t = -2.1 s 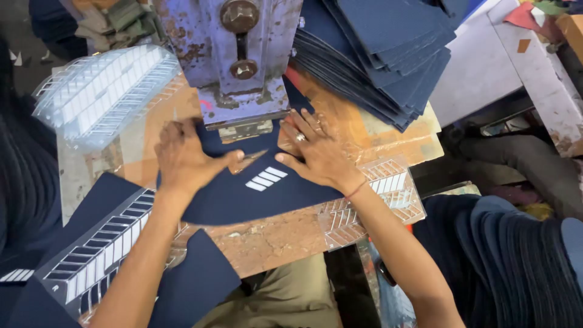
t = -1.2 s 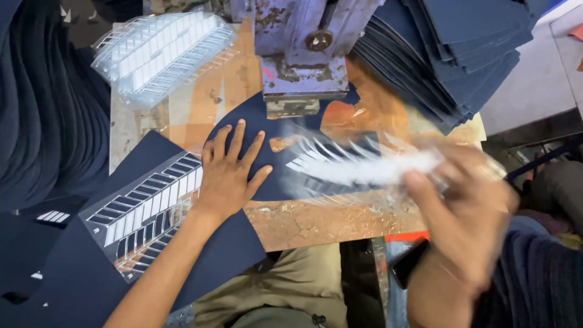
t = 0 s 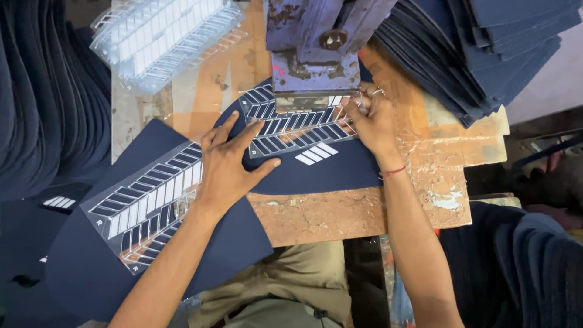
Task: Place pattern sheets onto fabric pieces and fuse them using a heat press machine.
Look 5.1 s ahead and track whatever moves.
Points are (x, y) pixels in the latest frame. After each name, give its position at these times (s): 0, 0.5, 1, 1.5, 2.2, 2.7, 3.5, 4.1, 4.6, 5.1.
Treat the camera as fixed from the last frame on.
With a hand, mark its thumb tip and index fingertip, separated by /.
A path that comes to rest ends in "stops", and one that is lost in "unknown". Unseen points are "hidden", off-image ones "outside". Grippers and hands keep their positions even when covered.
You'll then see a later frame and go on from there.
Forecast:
navy fabric shoe upper: (150, 228) (150, 228) (168, 244) (248, 202) (50, 286) (40, 292) stops
navy fabric shoe upper: (291, 159) (291, 159) (291, 159) (291, 159) (291, 159) (291, 159) (262, 179) (187, 220) (163, 228) (163, 228)
navy fabric shoe upper: hidden hidden hidden hidden hidden hidden outside outside (294, 195) (283, 164)
clear sheet with white stripes: (146, 208) (146, 208) (172, 231) (266, 180) hidden hidden (419, 182) (445, 195) stops
clear sheet with white stripes: (299, 123) (306, 117) (306, 117) (306, 117) (306, 117) (306, 117) (252, 155) (166, 216) (144, 226) (144, 226)
left hand: (277, 164)/(259, 123) (260, 173)/(253, 127) (123, 265)/(121, 226) (236, 142)/(240, 153) (36, 320)/(16, 320) (141, 192)/(89, 181) (249, 165)/(221, 132) (151, 233)/(97, 191) (244, 146)/(260, 133) (286, 137)/(254, 92)
right hand: (344, 100)/(349, 87) (357, 114)/(368, 95) (345, 222)/(361, 180) (300, 172)/(308, 168) unknown

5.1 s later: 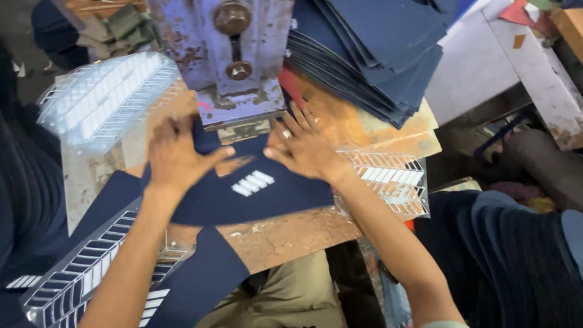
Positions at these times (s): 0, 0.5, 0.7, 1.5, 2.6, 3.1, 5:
navy fabric shoe upper: (137, 269) (137, 269) (137, 269) (137, 269) (137, 269) (137, 269) outside
navy fabric shoe upper: (237, 182) (257, 182) (259, 179) (239, 178) stops
clear sheet with white stripes: (383, 182) (383, 182) (389, 182) (251, 154) (245, 145) (247, 138) (247, 138)
clear sheet with white stripes: (87, 269) (87, 269) (87, 269) (87, 269) (87, 269) (87, 269) (344, 173)
left hand: (233, 156)/(194, 119) (248, 155)/(214, 123) (236, 171)/(210, 140) (231, 187)/(196, 141) (228, 184)/(207, 153) (121, 227)/(76, 194) outside
right hand: (269, 157)/(273, 122) (300, 156)/(310, 125) (410, 177)/(435, 168) (289, 137)/(288, 123) (288, 113)/(290, 97) (323, 152)/(330, 140) (399, 159)/(397, 155)

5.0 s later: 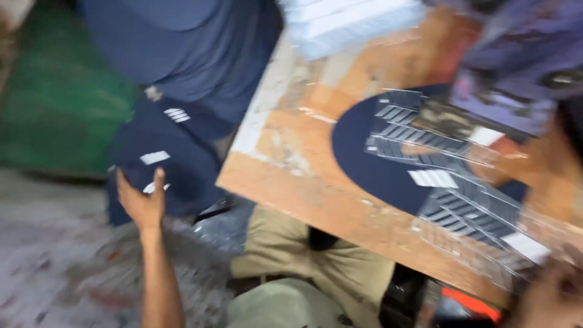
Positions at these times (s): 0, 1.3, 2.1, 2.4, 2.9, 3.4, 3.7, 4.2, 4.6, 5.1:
navy fabric shoe upper: (159, 169) (246, 166) stops
navy fabric shoe upper: (410, 159) (280, 176) (263, 165) stops
navy fabric shoe upper: hidden outside (421, 171) (425, 179) (426, 173) stops
clear sheet with white stripes: (433, 137) (285, 156) (264, 147) stops
clear sheet with white stripes: (487, 232) (536, 286) (536, 286) (536, 286) outside (380, 151) (404, 131) (418, 131) stops
left hand: (163, 174)/(121, 168) (292, 164)/(274, 109) (414, 149)/(421, 90) (420, 149)/(411, 93) (395, 186)/(404, 140) (394, 181)/(408, 143) (396, 188)/(408, 160) (401, 179)/(407, 132) (399, 180)/(405, 131) (347, 163)/(359, 117)
right hand: (554, 264)/(553, 258) outside (454, 179)/(482, 152) (464, 181)/(493, 155) outside (441, 174)/(453, 155) (459, 145)/(461, 140) (465, 150)/(473, 137) (463, 151)/(470, 139) (467, 182)/(477, 173)

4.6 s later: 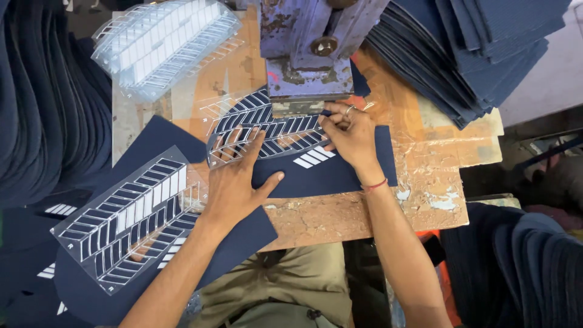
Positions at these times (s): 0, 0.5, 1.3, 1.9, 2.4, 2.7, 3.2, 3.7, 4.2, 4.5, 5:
navy fabric shoe upper: (159, 223) (159, 223) (258, 218) (208, 233) (167, 270) (160, 267) (69, 280) (48, 270) stops
navy fabric shoe upper: (296, 159) (296, 159) (296, 159) (296, 159) (296, 159) (296, 159) (296, 159) (296, 159) (293, 155) (186, 212) (169, 215)
navy fabric shoe upper: hidden hidden hidden hidden hidden hidden hidden outside outside outside (317, 169)
clear sheet with white stripes: (128, 217) (128, 217) (260, 203) (362, 188) (156, 186) (150, 188) (329, 158) (400, 179) (429, 187) stops
clear sheet with white stripes: (266, 128) (257, 129) (257, 129) (257, 129) (257, 129) (257, 129) (257, 129) (257, 129) (267, 152) (145, 219) (124, 225)
left hand: (280, 174)/(260, 130) (223, 186)/(208, 140) (247, 163)/(242, 170) (171, 262)/(155, 231) (123, 274)/(115, 255) (130, 278)/(118, 264) (78, 319)/outside (255, 138)/(211, 86) (277, 137)/(251, 94) (160, 218)/(117, 182) (236, 130)/(250, 114)
right hand: (322, 119)/(324, 105) (335, 144)/(340, 132) (295, 174)/(305, 150) (432, 175)/(431, 177) (254, 209)/(253, 185) (173, 173)/(177, 146) (373, 167)/(377, 151) (457, 174)/(465, 164) (476, 22)/outside outside (367, 225)/(355, 210)

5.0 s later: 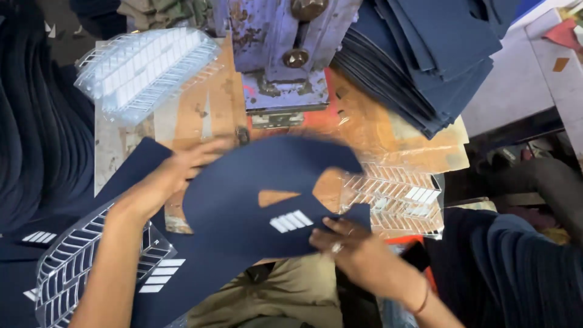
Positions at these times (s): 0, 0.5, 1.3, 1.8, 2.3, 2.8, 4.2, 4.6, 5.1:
navy fabric shoe upper: (278, 200) (268, 176) (261, 181) stops
clear sheet with white stripes: (392, 200) (392, 200) (430, 208) (203, 183) (224, 164) (120, 202) (232, 145) (233, 147) (235, 154)
left hand: (194, 167)/(213, 145) (253, 158)/(217, 116) (256, 199)/(238, 158) (255, 197)/(242, 157) (258, 197)/(245, 159) (252, 202)/(244, 168) (252, 192)/(234, 156) (252, 193)/(235, 158) (177, 221)/(160, 179)
right hand: (338, 248)/(325, 235) (294, 161)/(300, 127) (464, 217)/(464, 219) (268, 162)/(264, 157) (287, 161)/(282, 152) (196, 193)/(174, 178) (292, 136)/(293, 123) (291, 137)/(292, 124) (312, 175)/(314, 164)

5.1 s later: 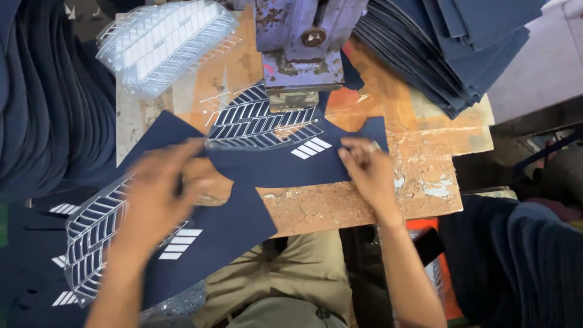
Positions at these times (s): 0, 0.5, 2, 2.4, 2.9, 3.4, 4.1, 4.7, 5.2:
navy fabric shoe upper: (173, 219) (201, 239) (76, 287) (76, 287) (76, 287) (76, 287) (76, 287) hidden hidden
navy fabric shoe upper: (291, 150) (291, 150) (291, 150) (291, 150) (291, 150) (291, 150) (312, 153) (193, 206) (163, 190)
navy fabric shoe upper: hidden hidden hidden outside outside outside outside outside (303, 178)
clear sheet with white stripes: (264, 118) (264, 118) (264, 118) (264, 118) (264, 118) (264, 118) (281, 144) (159, 213) (131, 217)
clear sheet with white stripes: (100, 237) (173, 255) hidden hidden hidden hidden hidden hidden hidden
clear sheet with white stripes: hidden hidden hidden (202, 39) (188, 37) (267, 232) (436, 184) stops
left hand: (212, 185)/(199, 143) (178, 225)/(157, 191) (125, 185)/(75, 172) (184, 65)/(149, 51) (170, 64)/(161, 43) (216, 232)/(219, 217) (302, 129)/(280, 87) (177, 205)/(134, 161) (282, 169)/(266, 123)
right hand: (341, 154)/(344, 143) (254, 198)/(248, 181) (383, 180)/(389, 176) (382, 182)/(388, 178) (378, 185)/(384, 183) (309, 217)/(334, 159) (487, 88)/(544, 54) outside (349, 242)/(345, 223)

